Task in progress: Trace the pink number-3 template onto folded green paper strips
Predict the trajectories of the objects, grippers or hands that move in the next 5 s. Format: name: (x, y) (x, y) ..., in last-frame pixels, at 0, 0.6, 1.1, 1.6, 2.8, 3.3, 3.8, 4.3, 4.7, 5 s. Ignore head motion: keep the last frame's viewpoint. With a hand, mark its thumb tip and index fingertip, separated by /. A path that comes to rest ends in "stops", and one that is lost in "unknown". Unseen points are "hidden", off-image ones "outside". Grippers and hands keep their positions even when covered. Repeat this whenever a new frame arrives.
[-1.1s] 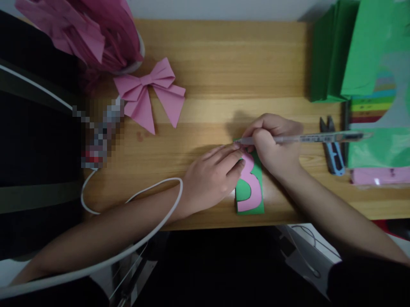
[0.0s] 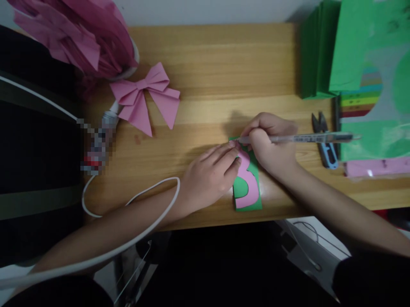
clear ballpoint pen: (296, 138) (297, 144) (300, 151) (303, 156) (308, 160) (310, 160) (312, 161) (314, 164) (316, 167) (318, 170)
right hand: (251, 132)/(247, 142) (255, 135)/(252, 145) (259, 138)/(255, 148) (261, 140)/(256, 151) (263, 144)/(257, 155) (264, 145)/(258, 156) (264, 146)/(259, 157) (268, 147)/(261, 158) (269, 150)/(264, 161) (269, 151)/(264, 162)

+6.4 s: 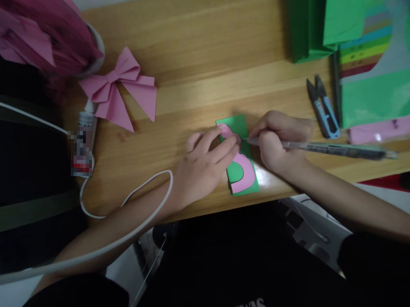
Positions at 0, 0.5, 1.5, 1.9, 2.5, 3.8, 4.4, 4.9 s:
clear ballpoint pen: (318, 148) (319, 149) (321, 149) (321, 150) (319, 154) (296, 206) (296, 205) (319, 182)
left hand: (226, 155)/(239, 144) (224, 155)/(240, 145) (226, 155)/(240, 145) (225, 156)/(241, 144) (226, 156)/(240, 144) (231, 159)/(240, 149) (239, 185)/(238, 176) (238, 185)/(238, 175)
right hand: (263, 132)/(257, 145) (264, 136)/(257, 149) (263, 135)/(256, 147) (261, 141)/(255, 152) (254, 142)/(248, 153) (260, 184)/(252, 169) (260, 179)/(252, 170) (271, 153)/(267, 151)

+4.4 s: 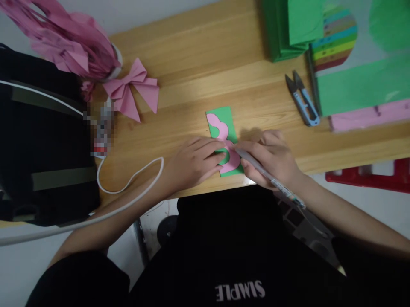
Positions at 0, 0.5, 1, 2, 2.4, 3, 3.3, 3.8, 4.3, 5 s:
clear ballpoint pen: (270, 178) (283, 152) (284, 135) (284, 135) (284, 135) (284, 135) (285, 137) (286, 142) (288, 148) (291, 157)
left hand: (224, 164)/(225, 159) (223, 165)/(224, 158) (221, 163)/(229, 154) (221, 164)/(230, 154) (222, 164)/(229, 154) (221, 163)/(229, 154) (222, 163)/(229, 153) (221, 162)/(231, 153) stops
right hand: (241, 158)/(234, 149) (247, 132)/(243, 130) (244, 131)/(235, 138) (242, 131)/(234, 138) (242, 130)/(233, 138) (244, 131)/(234, 138) (245, 132)/(236, 139) (247, 134)/(238, 141) (248, 136)/(240, 143) (252, 141)/(243, 148)

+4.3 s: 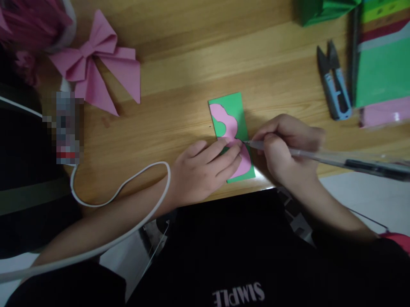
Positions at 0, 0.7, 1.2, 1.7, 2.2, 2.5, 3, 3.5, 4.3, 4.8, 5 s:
clear ballpoint pen: (327, 159) (329, 171) (331, 178) (333, 186) (332, 198) (348, 219) (286, 220) (320, 202) (320, 194) (316, 193) (322, 193)
left hand: (228, 167)/(240, 157) (226, 168)/(243, 157) (227, 166)/(245, 160) (226, 166)/(246, 160) (227, 165)/(246, 160) (227, 165)/(244, 160) (238, 170)/(248, 159) (236, 170)/(243, 162) (239, 172)/(247, 164) (239, 173)/(244, 163) (239, 173)/(244, 163)
right hand: (267, 137)/(255, 146) (270, 143)/(259, 152) (271, 147)/(261, 156) (274, 152)/(262, 160) (275, 158)/(262, 165) (289, 171)/(268, 167) (255, 196)/(253, 176) (283, 162)/(289, 154) (278, 154)/(266, 155) (276, 153)/(265, 154) (276, 157)/(264, 156)

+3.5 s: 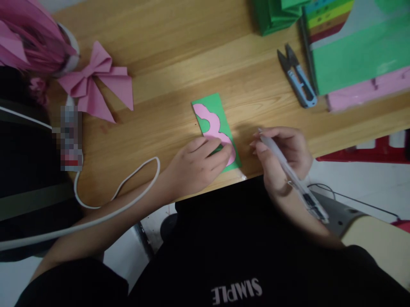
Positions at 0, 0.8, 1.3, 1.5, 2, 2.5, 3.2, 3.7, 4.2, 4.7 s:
clear ballpoint pen: (293, 176) (295, 170) (292, 170) (297, 170) (293, 168) (291, 170) (292, 182) (294, 186) (291, 182) (296, 183)
right hand: (259, 146)/(263, 138) (256, 141)/(247, 143) (255, 141)/(246, 143) (256, 144)/(246, 145) (253, 145)/(241, 149) (251, 146)/(240, 150) (253, 154)/(242, 157) stops

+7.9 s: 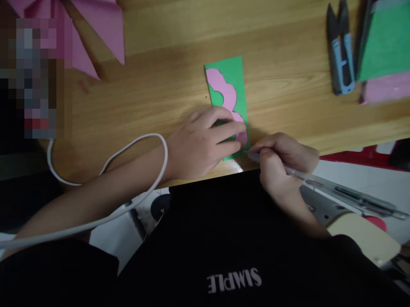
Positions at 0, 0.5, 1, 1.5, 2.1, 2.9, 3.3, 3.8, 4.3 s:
clear ballpoint pen: (325, 184) (311, 188) (297, 191) (290, 188) (300, 190) (305, 181) (266, 182) (272, 187) (273, 190)
left hand: (234, 147)/(239, 147) (233, 148)/(238, 146) (231, 146)/(236, 147) (234, 147)/(233, 149) (233, 146)/(236, 149) (235, 149)/(240, 148) (235, 150)/(240, 148) (216, 149)/(229, 123) (205, 147)/(217, 116)
right hand: (263, 151)/(250, 157) (254, 153)/(243, 159) (245, 157)/(235, 161) (242, 159)/(233, 163) (247, 157)/(236, 163) (288, 158)/(261, 134) (251, 154)/(251, 140) stops

